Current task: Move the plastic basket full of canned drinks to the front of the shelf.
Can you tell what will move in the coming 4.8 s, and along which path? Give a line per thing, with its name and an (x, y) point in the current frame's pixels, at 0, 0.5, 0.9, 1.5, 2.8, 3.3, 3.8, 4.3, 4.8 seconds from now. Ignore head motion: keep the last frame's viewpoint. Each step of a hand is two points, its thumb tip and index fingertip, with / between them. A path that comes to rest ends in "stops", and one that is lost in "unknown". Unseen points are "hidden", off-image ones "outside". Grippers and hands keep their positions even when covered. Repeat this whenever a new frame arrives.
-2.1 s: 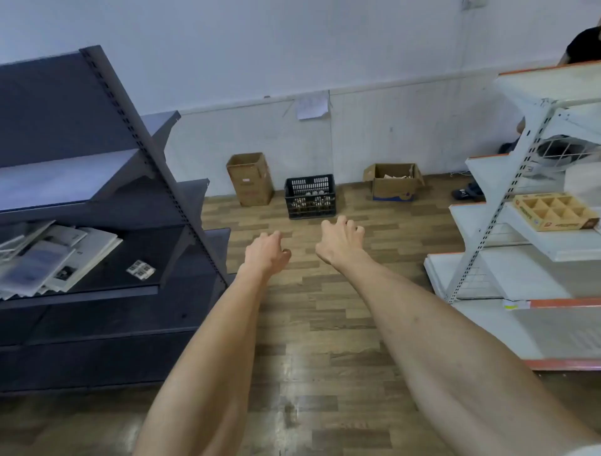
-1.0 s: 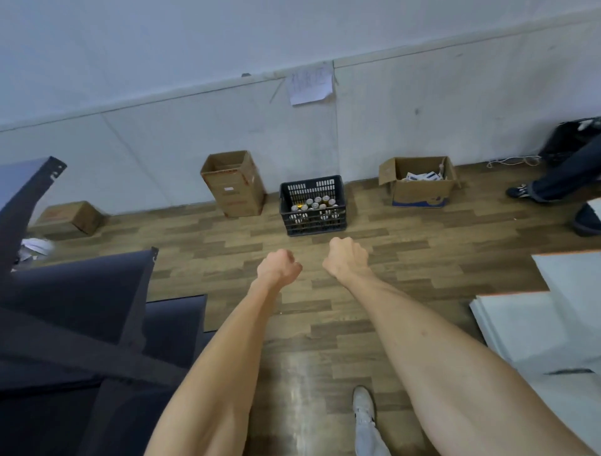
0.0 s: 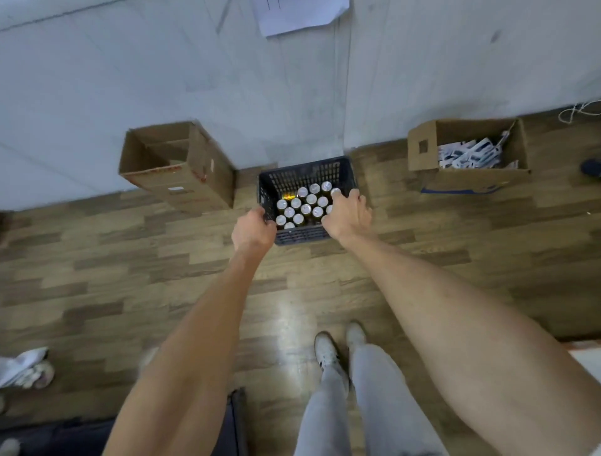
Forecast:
black plastic basket: (307, 200) (307, 200) (307, 200) (305, 202) (303, 187) (295, 256) (281, 375) outside outside
left hand: (267, 223)/(265, 216) (282, 174)/(277, 170) (269, 193)/(257, 193) (268, 206)/(260, 204) (247, 170)/(243, 183) unknown
right hand: (331, 218)/(336, 202) (324, 167)/(330, 157) (335, 187)/(342, 175) (340, 192)/(354, 176) (358, 155)/(364, 160) unknown

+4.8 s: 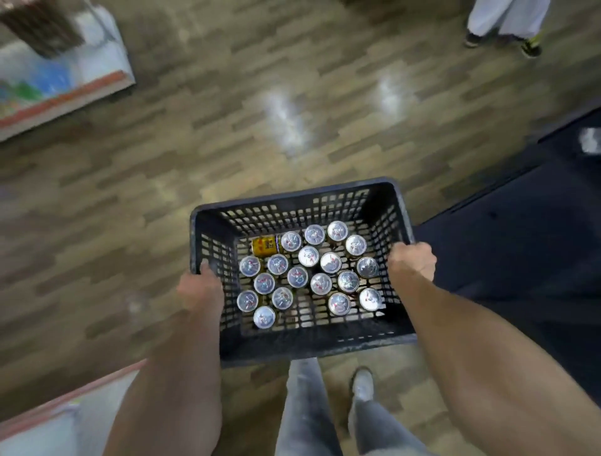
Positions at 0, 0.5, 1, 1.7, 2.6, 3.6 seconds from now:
black plastic basket: (303, 273) (239, 158) (215, 21) outside outside outside
left hand: (203, 259)/(196, 279) (151, 133)/(155, 155) (140, 6)/(142, 29) outside outside outside
right hand: (402, 245)/(410, 251) (306, 110)/(315, 123) outside outside outside outside

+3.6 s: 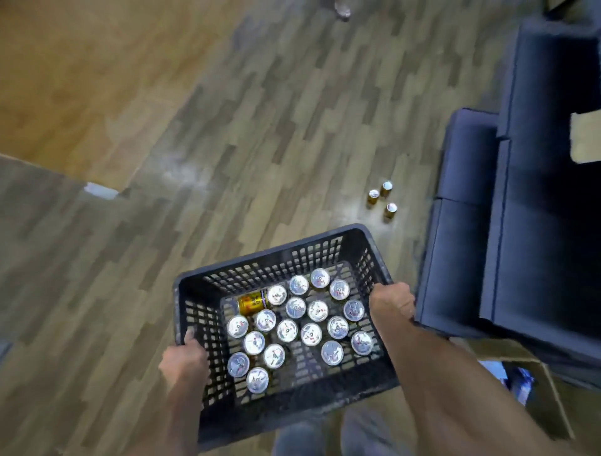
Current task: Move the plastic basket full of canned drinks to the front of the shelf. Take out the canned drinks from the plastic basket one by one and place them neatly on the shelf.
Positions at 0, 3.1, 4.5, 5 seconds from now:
black plastic basket: (286, 334) (392, 92) (401, 92) (401, 92)
left hand: (190, 329)/(182, 354) (403, 79)/(397, 82) (460, 36)/(459, 40) outside
right hand: (380, 286)/(389, 292) (381, 125)/(375, 126) (453, 52)/(455, 58) outside

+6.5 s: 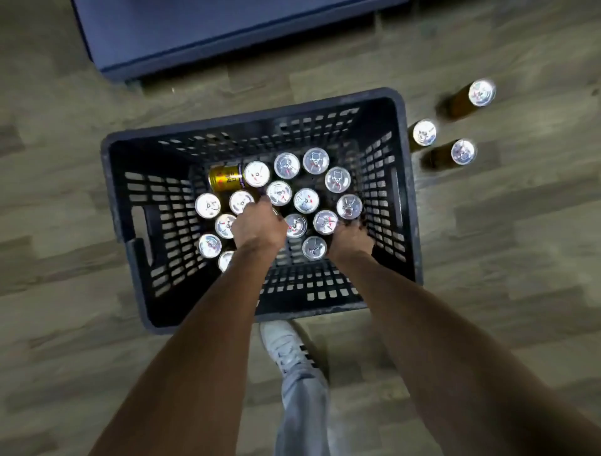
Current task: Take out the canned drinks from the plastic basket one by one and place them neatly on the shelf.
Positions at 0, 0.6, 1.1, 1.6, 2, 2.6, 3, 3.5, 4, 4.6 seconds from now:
left hand: (278, 215)/(268, 208) (279, 254)/(276, 233) unknown
right hand: (338, 248)/(343, 225) (325, 246)/(350, 230) unknown

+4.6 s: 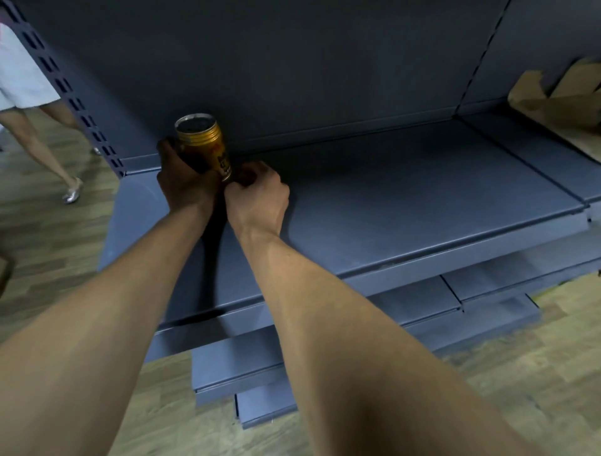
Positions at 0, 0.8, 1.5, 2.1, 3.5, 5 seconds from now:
gold drink can: (204, 147) (172, 144) (161, 149) (161, 155) stops
gold drink can: outside outside outside outside outside (456, 405)
left hand: (214, 167)/(184, 148) (190, 157)/(151, 137) (179, 171)/(147, 150) (261, 240)/(276, 216) outside (414, 405)/(464, 412)
right hand: (237, 183)/(233, 174) (226, 184)/(229, 173) (226, 192)/(228, 185) (319, 242)/(313, 225) outside (502, 368)/(464, 346)

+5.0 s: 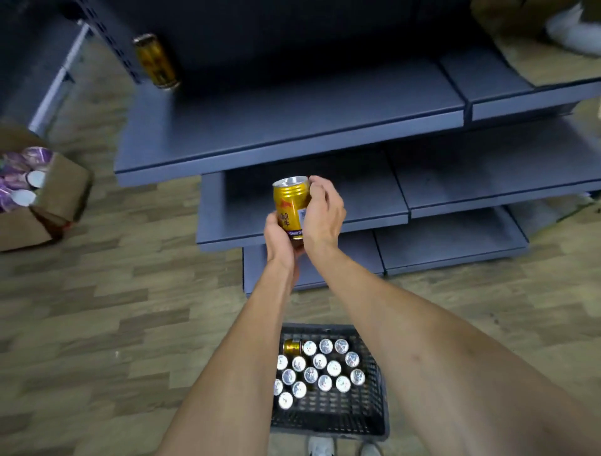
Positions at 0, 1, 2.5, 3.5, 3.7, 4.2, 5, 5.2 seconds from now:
gold drink can: (292, 207) (254, 95) (187, 53) (186, 54) (186, 54) (186, 54) hidden hidden
left hand: (280, 215)/(302, 216) (265, 125)/(254, 132) (153, 72)/(146, 73) (180, 87)/(163, 65) (181, 99)/(169, 82) (228, 239)/(229, 232) (294, 381)/(290, 369) (298, 377)/(293, 367)
right hand: (318, 187)/(307, 179) (270, 72)/(264, 85) (193, 60)/(197, 55) (215, 79)/(221, 62) (225, 92)/(232, 70) (258, 227)/(260, 217) (323, 376)/(326, 372) (327, 376)/(332, 370)

